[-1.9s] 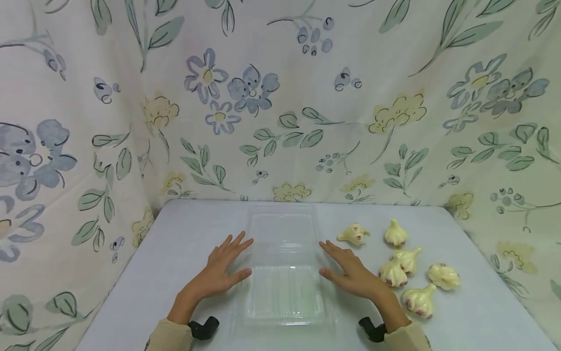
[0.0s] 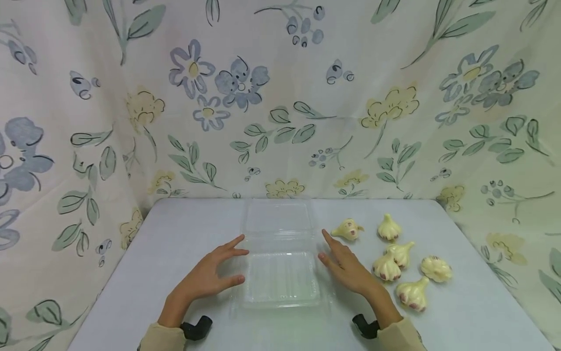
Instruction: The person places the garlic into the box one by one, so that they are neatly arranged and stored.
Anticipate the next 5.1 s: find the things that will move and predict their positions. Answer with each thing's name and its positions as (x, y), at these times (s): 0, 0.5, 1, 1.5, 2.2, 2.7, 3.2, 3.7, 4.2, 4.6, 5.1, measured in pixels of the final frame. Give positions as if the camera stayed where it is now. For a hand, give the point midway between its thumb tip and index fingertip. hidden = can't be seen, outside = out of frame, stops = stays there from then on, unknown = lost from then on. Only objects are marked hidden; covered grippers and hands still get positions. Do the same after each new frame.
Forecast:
garlic bulb: (437, 269) (437, 269) (437, 269) (437, 269) (437, 269) (437, 269) (435, 264) (434, 258) (435, 246) (422, 231) (389, 228)
right hand: (322, 244) (341, 246) (378, 243) (420, 245) (453, 261) (445, 266) unknown

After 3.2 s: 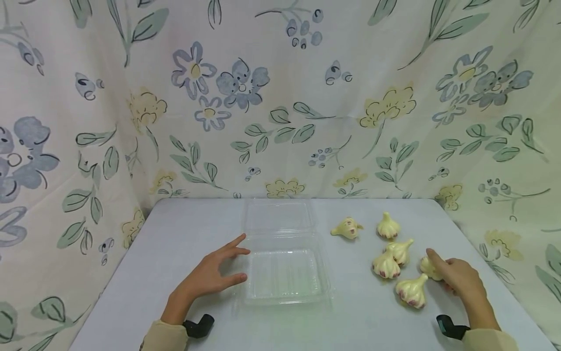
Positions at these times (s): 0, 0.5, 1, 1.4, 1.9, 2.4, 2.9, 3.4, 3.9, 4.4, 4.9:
garlic bulb: (434, 261) (433, 255) (433, 242) (420, 227) (387, 224) (348, 228) (324, 235) (300, 244) (283, 248) (268, 254) (263, 257)

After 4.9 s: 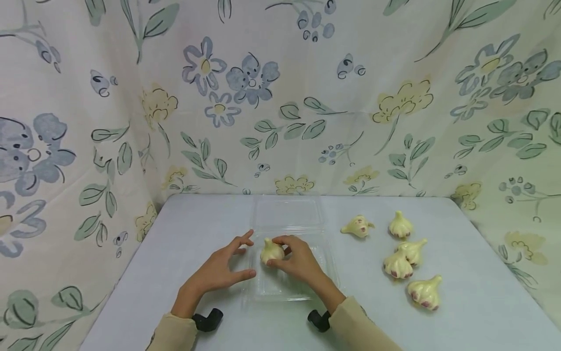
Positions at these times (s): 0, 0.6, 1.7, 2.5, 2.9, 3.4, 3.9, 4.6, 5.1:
right hand: (267, 254) (263, 254) (263, 257) (264, 258) (265, 257) (267, 255) (286, 249) (328, 231) (347, 229)

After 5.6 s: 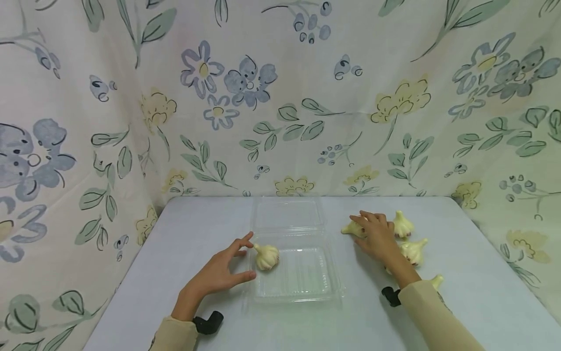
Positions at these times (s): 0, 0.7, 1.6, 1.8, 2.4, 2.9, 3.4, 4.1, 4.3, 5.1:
garlic bulb: (358, 228) (359, 229) (356, 229) (354, 231) (355, 230) (349, 223) (332, 226) (305, 242) (296, 247) (278, 265)
right hand: (353, 228) (357, 228) (354, 229) (353, 231) (353, 229) (347, 223) (330, 226) (302, 243) (294, 248) (275, 267)

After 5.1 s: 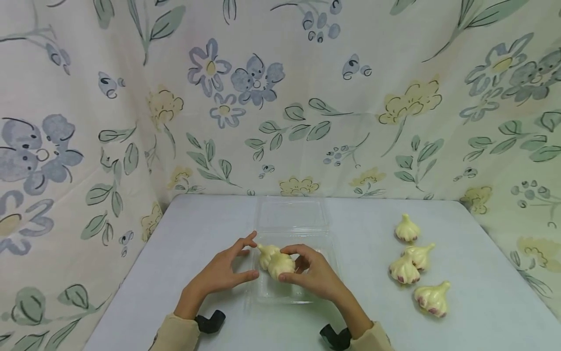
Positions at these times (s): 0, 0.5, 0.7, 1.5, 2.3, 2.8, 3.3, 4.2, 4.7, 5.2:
garlic bulb: (281, 266) (278, 273) (276, 277) (273, 283) stops
right hand: (278, 267) (274, 275) (272, 278) (271, 284) (270, 285) (272, 283) (277, 280) (289, 269) (305, 261) (341, 246)

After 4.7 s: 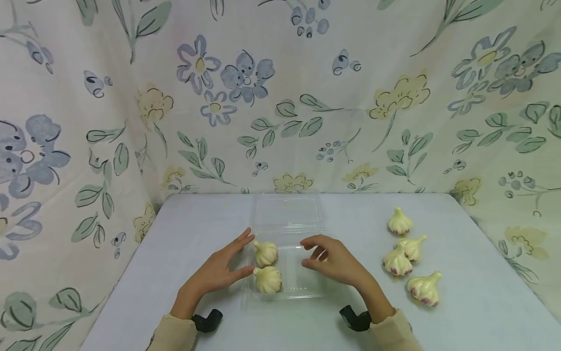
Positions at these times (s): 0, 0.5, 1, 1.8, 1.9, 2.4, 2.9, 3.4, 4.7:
garlic bulb: (424, 289) (424, 289) (424, 289) (424, 289) (424, 289) (424, 289) (423, 285) (424, 273) (368, 242)
right hand: (300, 256) (335, 241) (371, 235) (417, 240) (422, 246) (425, 271) (422, 287) (421, 273) (365, 244)

